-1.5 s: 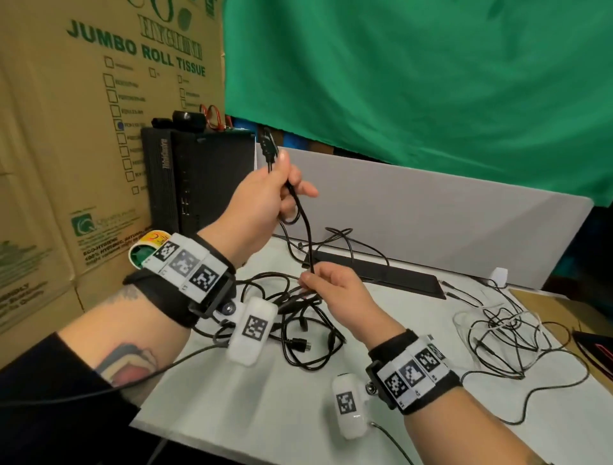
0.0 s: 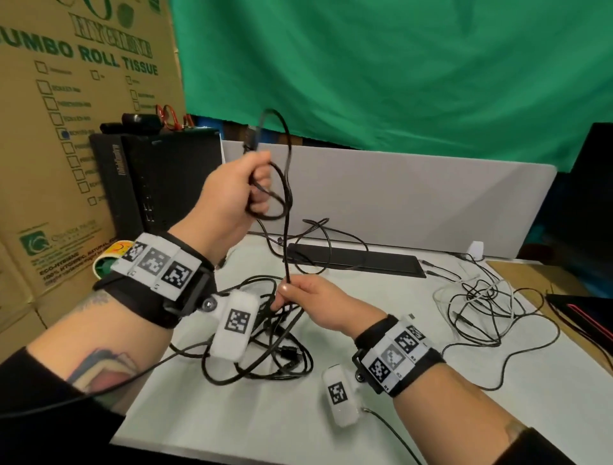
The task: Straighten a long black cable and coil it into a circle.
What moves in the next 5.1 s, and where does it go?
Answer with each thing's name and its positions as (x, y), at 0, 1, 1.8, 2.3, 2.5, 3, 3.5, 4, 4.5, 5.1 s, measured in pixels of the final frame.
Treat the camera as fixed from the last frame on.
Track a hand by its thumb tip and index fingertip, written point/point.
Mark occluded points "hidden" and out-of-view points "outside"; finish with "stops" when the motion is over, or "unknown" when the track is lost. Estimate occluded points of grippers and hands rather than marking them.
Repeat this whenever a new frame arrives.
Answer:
short black USB cable: (282, 197) (544, 233) outside (575, 336) (578, 342) (564, 358) stops
long black HDMI cable: (263, 297) (263, 297) (263, 297) (263, 297) (263, 297) (263, 297) (296, 302) (378, 278) (356, 266) (362, 282)
tangle of thin cables: (484, 309) (484, 309) (484, 309) (503, 287) (487, 288) stops
left hand: (269, 155)/(258, 174) (487, 265)/(491, 257) (487, 326)/(478, 311) (454, 292)/(446, 298) (437, 295)/(425, 297) (342, 304)/(340, 290) (299, 329)/(287, 336) (295, 280)/(287, 281) (350, 308)/(344, 306) (319, 275)/(316, 289)
right hand: (283, 283)/(277, 302) (467, 247)/(478, 243) (565, 328)/(574, 332) (571, 347)/(574, 348) (582, 354)/(605, 362) (387, 296)/(398, 300) (312, 315)/(312, 329) (433, 213)/(430, 219) (392, 227)/(391, 223) (377, 237)/(364, 236)

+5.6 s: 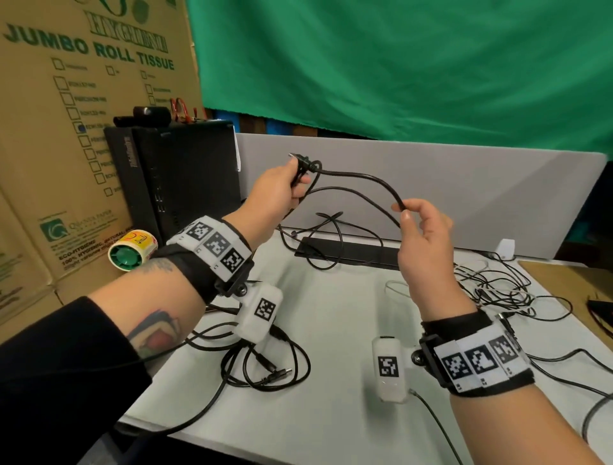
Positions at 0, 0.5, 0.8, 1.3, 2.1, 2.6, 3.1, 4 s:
long black HDMI cable: (340, 187) (328, 199) (319, 213) (346, 203) (350, 172) (355, 228) (383, 191) (357, 198)
left hand: (295, 158)/(310, 181) (300, 164)/(316, 200) (325, 166)/(334, 204) (331, 142)/(339, 187) (316, 115)/(296, 172) (353, 189)/(306, 217) (302, 247)/(310, 239) (282, 142)/(292, 163)
right hand: (408, 214)/(394, 205) (401, 246)/(412, 205) (350, 252)/(335, 225) (359, 242)/(351, 240) (346, 298)/(359, 295) (384, 274)/(375, 206) (411, 194)/(413, 229) (375, 232)/(369, 228)

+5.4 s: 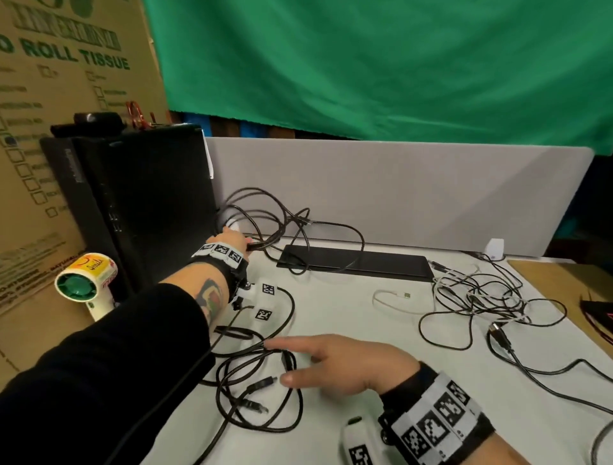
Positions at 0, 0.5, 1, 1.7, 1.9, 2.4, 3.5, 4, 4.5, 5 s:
long black HDMI cable: (257, 219) (265, 279) stops
short black cable: (261, 388) (261, 388) (297, 346) (330, 282) (328, 304) (345, 293) (522, 355) stops
long thick black cable: (235, 345) (235, 345) (235, 345) (235, 345) (235, 345) (235, 345) (329, 363) (356, 394) (343, 382) (337, 368)
left hand: (247, 228)/(222, 230) (248, 242)/(236, 245) (290, 339)/(284, 297) (311, 280)/(323, 290) (316, 273)/(330, 285) (330, 266)/(339, 278) (367, 287)/(361, 295) (363, 318)/(350, 319) (314, 440)/(326, 415) (316, 362)/(339, 370)
right hand: (279, 373)/(264, 337) (294, 328)/(295, 335) (320, 286)/(304, 267) (362, 256)/(373, 237) (342, 269)/(349, 263) (347, 315)/(353, 299) (400, 300)/(400, 298) (394, 280)/(384, 294) (361, 298)/(376, 280) (333, 304)/(340, 325)

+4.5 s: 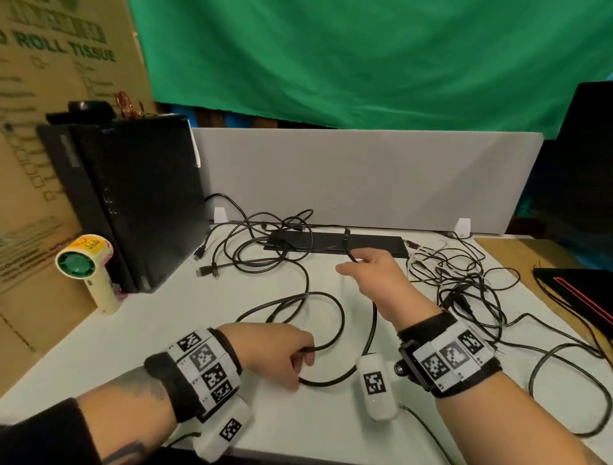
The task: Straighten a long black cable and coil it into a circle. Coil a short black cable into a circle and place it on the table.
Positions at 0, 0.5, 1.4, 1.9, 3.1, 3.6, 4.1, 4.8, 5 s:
long thick black cable: (321, 331) (309, 317) (299, 265) (301, 266) (315, 209) (317, 238) (307, 277) (243, 249) (243, 252)
left hand: (298, 384)/(308, 366) (298, 317)/(317, 321) (248, 242)/(252, 245) (252, 308)/(243, 289) (263, 168)/(272, 185) (284, 205)/(288, 206) (288, 241)/(293, 253) (238, 241)/(231, 248) (264, 245)/(247, 237)
right hand: (336, 264)/(351, 250) (312, 271)/(320, 290) (329, 231)/(334, 258) (344, 217)/(332, 249) (353, 246)/(336, 263) (340, 259)/(318, 239) (353, 241)/(323, 264) (313, 339)/(308, 320) (316, 345)/(313, 321)

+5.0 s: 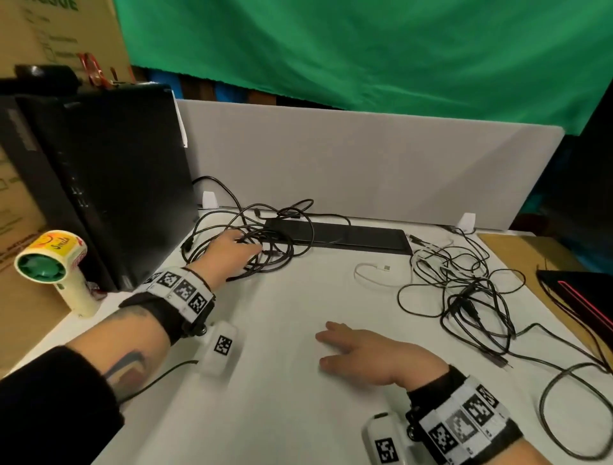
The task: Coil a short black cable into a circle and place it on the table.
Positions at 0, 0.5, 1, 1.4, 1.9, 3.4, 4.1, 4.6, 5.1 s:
short black USB cable: (565, 372) (565, 372) (560, 407) (522, 436) (503, 452) (534, 441) (554, 448) (536, 450) (491, 350)
long thick black cable: (239, 251) (225, 267) stops
left hand: (263, 244)/(243, 233) (316, 413)/(304, 352) (440, 398)/(413, 375) (453, 342)/(459, 361) (512, 417)/(459, 426) (553, 306)/(497, 249) outside outside/(593, 455) (481, 269)/(439, 242)
right hand: (322, 361)/(317, 330) (415, 377)/(419, 354) (476, 419)/(461, 399) outside (578, 362)/(506, 353) outside/(546, 377) outside/(549, 464) (571, 378)/outside (531, 410)/(504, 396)

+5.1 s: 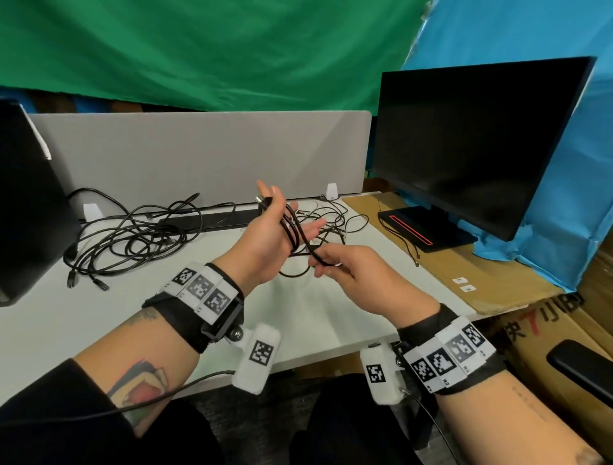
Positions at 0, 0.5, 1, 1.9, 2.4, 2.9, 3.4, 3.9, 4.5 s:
short black USB cable: (293, 235) (306, 257) (291, 272) (230, 222) (253, 252) (255, 256) (262, 263) (264, 272) (246, 251)
left hand: (275, 185)/(263, 182) (309, 196)/(348, 207) (307, 263)/(310, 294) (209, 192)/(214, 197) (242, 214)/(230, 236) (247, 212)/(232, 241) (257, 221)/(248, 243) (257, 245)/(258, 254) (210, 221)/(217, 241)
right hand: (324, 265)/(310, 263) (332, 266)/(325, 268) (337, 236)/(336, 228) (273, 248)/(265, 255) (282, 217)/(256, 246) (274, 218)/(257, 238) (258, 256)/(248, 245) (259, 263)/(253, 243) (314, 216)/(299, 223)

